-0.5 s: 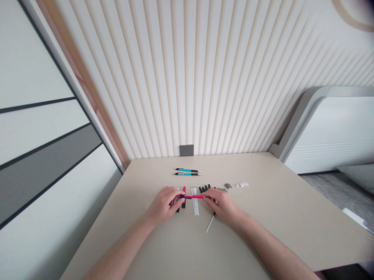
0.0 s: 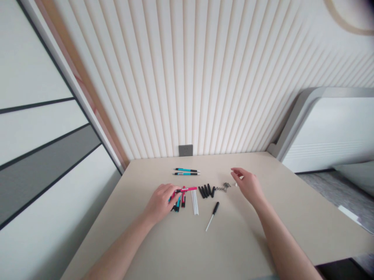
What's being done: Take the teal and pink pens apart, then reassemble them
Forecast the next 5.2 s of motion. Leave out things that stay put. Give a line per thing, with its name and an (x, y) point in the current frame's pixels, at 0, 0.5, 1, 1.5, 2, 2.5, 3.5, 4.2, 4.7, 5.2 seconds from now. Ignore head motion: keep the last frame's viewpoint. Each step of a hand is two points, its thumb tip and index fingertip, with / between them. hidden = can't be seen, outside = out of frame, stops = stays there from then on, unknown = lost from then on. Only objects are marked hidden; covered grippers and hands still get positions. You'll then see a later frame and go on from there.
pink pen barrel: (186, 190) (186, 192) (185, 189) (186, 191) (189, 204) (164, 196) (167, 200) (163, 193) stops
black pen grip: (216, 208) (216, 208) (216, 208) (216, 208) (216, 208) (216, 208) (216, 211) (212, 209) (211, 203) (206, 203)
white ink refill: (209, 222) (209, 222) (209, 222) (209, 222) (209, 222) (209, 222) (209, 221) (201, 214) (198, 203) (196, 205)
left hand: (179, 194)/(181, 191) (180, 195)/(182, 192) (179, 193)/(180, 190) (181, 195)/(182, 192) (185, 209)/(192, 200) (165, 198)/(169, 186) (173, 204)/(175, 190) (185, 212)/(192, 197) (186, 211)/(190, 193) (189, 207)/(193, 206)
right hand: (233, 173)/(231, 171) (250, 179)/(248, 179) (249, 179)/(247, 178) (200, 196)/(195, 189) (200, 200)/(194, 198) (209, 193)/(202, 191) (215, 214)/(212, 217) (208, 211)/(207, 215) (209, 203)/(205, 206) (205, 205)/(199, 206)

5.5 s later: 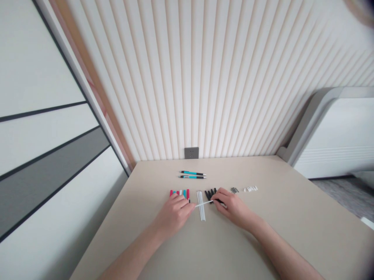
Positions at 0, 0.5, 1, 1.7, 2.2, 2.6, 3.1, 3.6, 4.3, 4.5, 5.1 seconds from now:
black pen grip: (219, 201) (220, 202) (219, 203) (215, 206) (212, 208) (213, 206) (213, 207) (232, 188) (244, 183) (237, 180) (214, 200)
white ink refill: (203, 204) (197, 201) stops
left hand: (191, 207)/(194, 208) (193, 213)/(194, 216) (202, 225)/(201, 217) (200, 219)/(200, 217) (205, 232)/(208, 216) (204, 232)/(207, 218) (204, 230)/(208, 217) (203, 229)/(207, 216) (203, 228)/(207, 217) (203, 226)/(207, 214) (200, 221)/(203, 211)
right hand: (217, 202)/(212, 202) (216, 201)/(212, 203) (215, 203)/(210, 204) (212, 208)/(208, 209) (215, 211)/(205, 208) (216, 208)/(206, 207) (212, 208)/(208, 209) (229, 188)/(227, 190) (240, 181)/(238, 184) (237, 182)/(231, 175) (209, 199)/(206, 199)

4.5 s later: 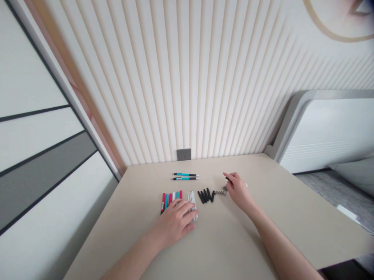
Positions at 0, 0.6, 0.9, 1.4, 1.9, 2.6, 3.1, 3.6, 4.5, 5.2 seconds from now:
black pen grip: (228, 180) (207, 201) (201, 200) stops
teal pen barrel: (182, 178) (182, 178) (182, 178) (182, 178) (182, 178) (182, 178) (182, 178) (182, 178) (181, 178) (178, 195)
black pen grip with white refill: (193, 178) (193, 178) (193, 178) (193, 178) (193, 178) (193, 178) (193, 178) (193, 178) (193, 179) (192, 194)
left hand: (196, 227)/(200, 215) (193, 223)/(196, 212) (185, 212)/(188, 203) (175, 200)/(178, 195) (172, 197)/(175, 194) (171, 198)/(175, 194) (172, 198)/(176, 194) (171, 197)/(175, 194) (176, 181)/(180, 179) (168, 195)/(173, 193)
right hand: (229, 182)/(222, 174) (201, 200)/(199, 200) (199, 205)/(197, 203) (199, 205)/(194, 201) (198, 205)/(194, 200) (200, 205)/(194, 201) (200, 203)/(193, 200) (201, 204)/(195, 202) (205, 203)/(198, 201) (205, 198)/(199, 192)

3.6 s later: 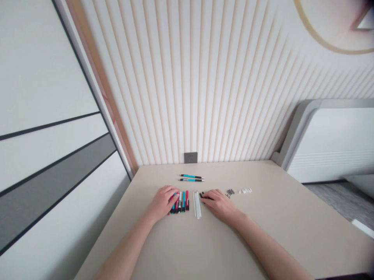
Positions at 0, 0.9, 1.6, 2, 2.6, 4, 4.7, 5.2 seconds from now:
teal pen barrel: (188, 180) (188, 179) (185, 192) (188, 196) (188, 196) (187, 196) (187, 196) (190, 198)
black pen grip with white refill: (199, 180) (199, 180) (197, 193) (200, 199) (202, 196) (199, 195) (199, 195) (203, 199)
left hand: (178, 195)/(182, 193) (183, 181)/(186, 179) (176, 192)/(180, 192) (179, 196)/(184, 194) (180, 198)/(184, 196) stops
right hand: (206, 204)/(200, 202) (209, 202)/(203, 200) (210, 197)/(205, 192) (208, 200)/(205, 203) (210, 197)/(206, 198) (223, 195)/(224, 197) (223, 197)/(221, 197) (208, 203)/(202, 199)

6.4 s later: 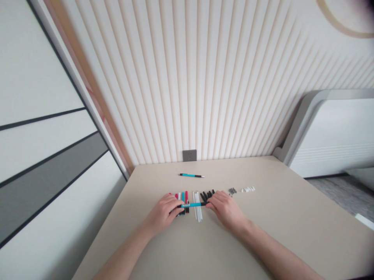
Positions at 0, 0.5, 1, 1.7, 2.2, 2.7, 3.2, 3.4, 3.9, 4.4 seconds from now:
teal pen barrel: (191, 205) (189, 203) (190, 205) (191, 208) (188, 203) (181, 193) (186, 201) (188, 204) (191, 213) (175, 193)
black pen grip with white refill: (205, 205) (204, 202) (205, 204) (206, 206) (211, 207) (217, 207) (214, 216) hidden hidden hidden
left hand: (182, 208)/(184, 211) (181, 206)/(182, 206) (183, 207)/(183, 207) (184, 209)/(180, 213) (180, 205)/(179, 209) (176, 199)/(177, 198) (180, 205)/(182, 203) (182, 208)/(184, 206) (186, 216)/(186, 214) (171, 198)/(172, 196)
right hand: (206, 206)/(209, 208) (207, 205)/(202, 201) (207, 206)/(205, 203) (206, 208)/(203, 207) (208, 207)/(207, 209) (216, 205)/(216, 209) (211, 212)/(216, 216) (207, 210)/(204, 207) (200, 217)/(198, 216) (206, 210)/(205, 211)

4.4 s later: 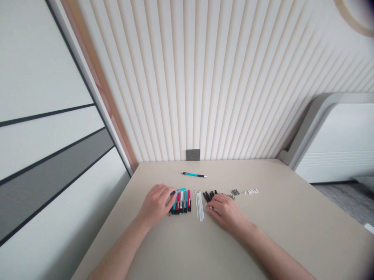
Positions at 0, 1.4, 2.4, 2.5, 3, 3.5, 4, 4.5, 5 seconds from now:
teal pen barrel: (178, 191) (166, 199) (169, 199) (169, 199) (168, 204) stops
left hand: (175, 195)/(175, 194) (168, 203)/(162, 209) (169, 199)/(166, 208) (169, 198)/(166, 206) (170, 190)/(167, 200) stops
right hand: (208, 210)/(208, 210) (211, 208)/(207, 207) (227, 188)/(221, 187) (228, 188)/(222, 186) (235, 186)/(232, 185) (241, 185)/(236, 183) (261, 186)/(256, 182) (266, 189)/(259, 186) (263, 189)/(257, 190)

